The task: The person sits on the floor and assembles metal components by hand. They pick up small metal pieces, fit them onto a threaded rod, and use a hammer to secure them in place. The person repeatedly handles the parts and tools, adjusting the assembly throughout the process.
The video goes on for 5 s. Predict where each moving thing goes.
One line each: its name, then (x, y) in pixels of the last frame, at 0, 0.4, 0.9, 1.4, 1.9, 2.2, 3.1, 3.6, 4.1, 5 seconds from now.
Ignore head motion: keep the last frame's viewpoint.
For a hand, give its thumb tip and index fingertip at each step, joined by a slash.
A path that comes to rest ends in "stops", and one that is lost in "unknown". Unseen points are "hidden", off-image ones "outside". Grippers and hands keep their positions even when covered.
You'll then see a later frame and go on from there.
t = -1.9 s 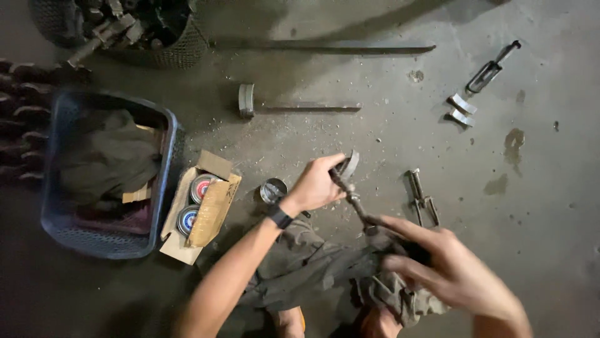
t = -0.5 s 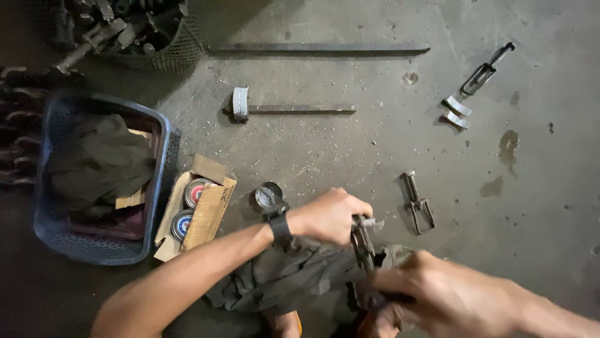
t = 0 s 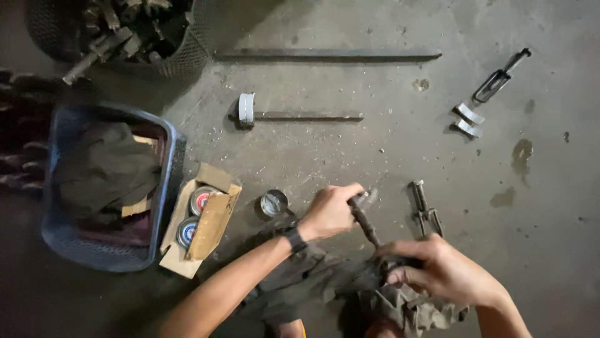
screw clamp with curved brake shoe: (363, 214) (366, 182) (366, 180) (346, 177) (349, 167) (338, 157) (348, 165) (353, 169) (328, 180) (280, 166)
U-frame clamp with bright bolt head: (425, 209) (425, 209) (425, 209) (425, 209) (427, 200) (425, 225) outside (419, 234) (429, 243) (360, 215)
dark U-frame screw clamp: (394, 263) (400, 218) (381, 255) (360, 234) (377, 197) stops
left hand: (358, 210)/(360, 197) (349, 192)/(355, 157) (340, 201)/(351, 189) (343, 196)/(351, 195) (329, 183)/(334, 171) (324, 181)/(324, 168) (336, 189)/(337, 172) (339, 196)/(342, 178) (312, 189)/(326, 207) (286, 191)/(284, 191)
right hand: (397, 272)/(388, 254) (376, 225)/(390, 197) (388, 212)/(370, 223) (358, 206)/(355, 221) (420, 205)/(444, 189) (419, 224)/(421, 224) (486, 261)/(493, 242) (413, 245)/(419, 210) (418, 254)/(431, 233) (359, 236)/(374, 210)

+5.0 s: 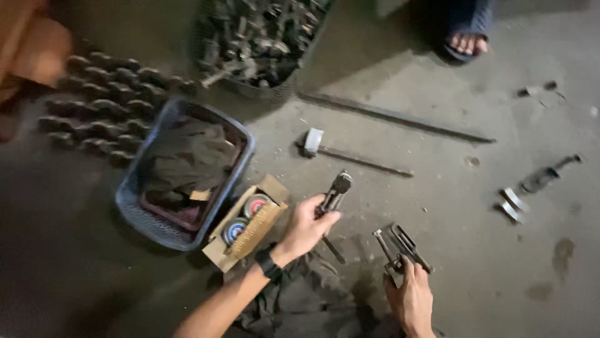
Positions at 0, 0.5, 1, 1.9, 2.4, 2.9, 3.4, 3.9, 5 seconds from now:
screw clamp with curved brake shoe: (336, 192) outside hidden hidden hidden hidden hidden hidden hidden
U-frame clamp with bright bolt head: (390, 258) (376, 255) stops
black U-frame clamp with long bolt: (548, 175) (548, 175) (548, 175) (551, 176) (476, 187) (374, 194) (273, 171) (314, 178) (339, 185)
curved silver brake shoe: (316, 142) (316, 142) (316, 142) (316, 142) (316, 142) (316, 142) (308, 146) (442, 122) (438, 126)
curved silver brake shoe: (309, 140) (309, 140) (309, 140) (309, 140) (309, 140) (309, 140) (302, 143) (434, 118) (434, 117)
left hand: (336, 214)/(334, 215) outside (315, 59)/(316, 43) (382, 262)/(383, 248) (429, 217)/(443, 220) (350, 213)/(355, 204) (262, 201)/(263, 189) (292, 203)/(294, 191) (316, 214)/(318, 205)

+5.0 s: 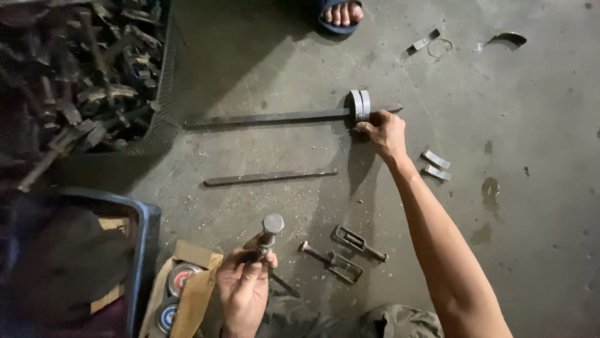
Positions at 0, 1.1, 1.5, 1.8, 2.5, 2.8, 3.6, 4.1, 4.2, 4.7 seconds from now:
black U-frame clamp with long bolt: (262, 244) (279, 281) (309, 284) (307, 295) (303, 319) (304, 326) outside (332, 332) (333, 324) (330, 264)
curved silver brake shoe: (365, 105) (291, 244) (310, 250) (313, 258) (312, 258) (315, 260) (317, 262) (316, 252) (316, 257) (314, 252)
curved silver lining strip: (436, 159) (436, 159) (436, 159) (436, 159) (436, 159) (436, 159) (436, 159) (436, 159) (436, 159) (424, 153)
left hand: (256, 266)/(255, 255) (282, 265)/(278, 222) (282, 240)/(303, 229) (287, 243)/(311, 233) (293, 253)/(308, 237) (294, 254)/(310, 234) (297, 256)/(315, 241) (300, 253)/(312, 239) (302, 254)/(315, 237) (299, 253)/(309, 236)
right hand: (363, 124)/(369, 119) (318, 264)/(319, 243) (311, 239)/(310, 220) (309, 249)/(311, 231) (312, 266)/(309, 243) (315, 280)/(306, 242) (320, 303)/(312, 262) (325, 317)/(319, 276) (335, 293)/(326, 254) (418, 173)/(413, 155)

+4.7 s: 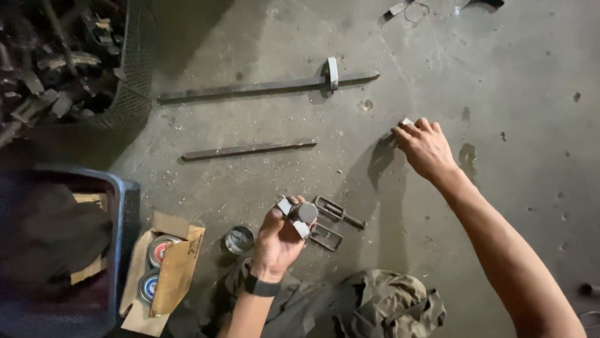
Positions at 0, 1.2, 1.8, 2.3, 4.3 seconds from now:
black U-frame clamp with long bolt: (300, 216) (312, 243) (348, 262) (326, 224) hidden
curved silver brake shoe: (292, 218) (279, 244) (300, 255) (307, 230) hidden
curved silver lining strip: (406, 125) (330, 236) (341, 235) (328, 211) (367, 105)
curved grey lining strip: (397, 8) (397, 8) (397, 8) (397, 8) (396, 23)
left hand: (278, 220)/(289, 204) (265, 255)/(282, 226) (298, 265)/(303, 243) (285, 223)/(305, 218) unknown
right hand: (400, 146)/(395, 128) (332, 258)/(342, 240) (322, 264)/(329, 252) (319, 237)/(321, 213) (406, 34)/(403, 36)

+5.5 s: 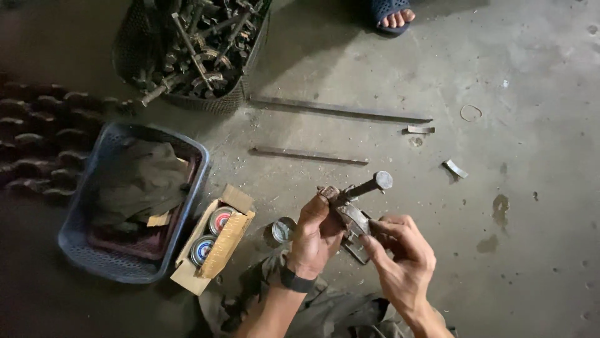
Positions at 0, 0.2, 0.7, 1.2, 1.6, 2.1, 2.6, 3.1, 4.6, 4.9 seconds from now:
black U-frame clamp with long bolt: (352, 193) (358, 196) (376, 207) (382, 208) (388, 203) (392, 206) (393, 210) (391, 221) (381, 217) (390, 232)
curved silver brake shoe: (341, 208) (345, 209) (354, 211) (357, 210) (364, 209) (366, 208) (367, 212) (361, 213) (350, 204) (367, 217)
curved grey lining strip: (356, 220) (355, 218) (361, 218) (359, 208) (365, 206) (367, 206) (367, 210) (362, 210) (355, 204) (373, 217)
left hand: (322, 201)/(335, 195) (326, 201)/(341, 195) (339, 207)/(352, 204) (345, 208)/(357, 205) (352, 204)/(361, 204) (352, 203)/(365, 199) (355, 212)/(365, 202) (352, 214)/(364, 202) (360, 215)/(358, 202) (375, 222)/(373, 207)
right hand: (365, 238)/(373, 226) (358, 234)/(368, 223) (366, 225)/(376, 214) (391, 215)/(402, 182) (397, 200)/(410, 188) (399, 204)/(399, 192) (390, 210)/(393, 199) (387, 226)/(396, 213) (401, 223)/(402, 234) (403, 235)/(407, 254)

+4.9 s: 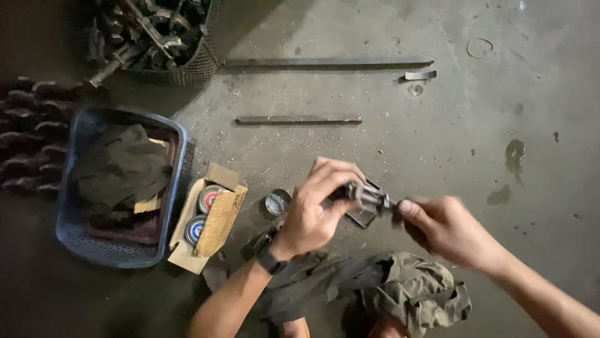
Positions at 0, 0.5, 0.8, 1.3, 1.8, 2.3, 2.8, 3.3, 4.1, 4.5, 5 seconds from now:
U-frame clamp with bright bolt head: (360, 217) (360, 217) (360, 217) (360, 217) (347, 201) (449, 186) (584, 268) (434, 224) (404, 236) (393, 229) (429, 187)
black U-frame clamp with long bolt: (382, 204) (392, 215) (386, 212) (377, 193) (306, 183) (314, 209) (326, 224) (332, 226) (368, 217) (364, 222) (312, 194)
curved silver brake shoe: (351, 192) (379, 194) (374, 183) (367, 167) (331, 162) (350, 195) (368, 211) (371, 208) (359, 188) (353, 193) (309, 185)
curved grey lining strip: (356, 192) (383, 196) (376, 187) (366, 175) (327, 168) (343, 200) (360, 215) (363, 212) (360, 196) (337, 190) (310, 183)
left hand: (360, 197)/(357, 180) (379, 215)/(382, 184) (353, 203)/(370, 166) (363, 184)/(357, 157) (310, 159)/(326, 155) (331, 176)/(352, 185) (350, 190)/(375, 198) (354, 191)/(373, 196) (347, 214)/(354, 147) (348, 196)/(352, 185) (325, 202)/(320, 193)
right hand: (401, 205)/(406, 224) (403, 224)/(408, 247) (398, 222)/(399, 241) (377, 220)/(368, 236) (356, 208)/(362, 194) (435, 211)/(433, 195) (492, 243)/(500, 212) (446, 223)/(448, 205) (376, 247)/(368, 244) (385, 238)/(381, 234) (381, 195)/(394, 178)

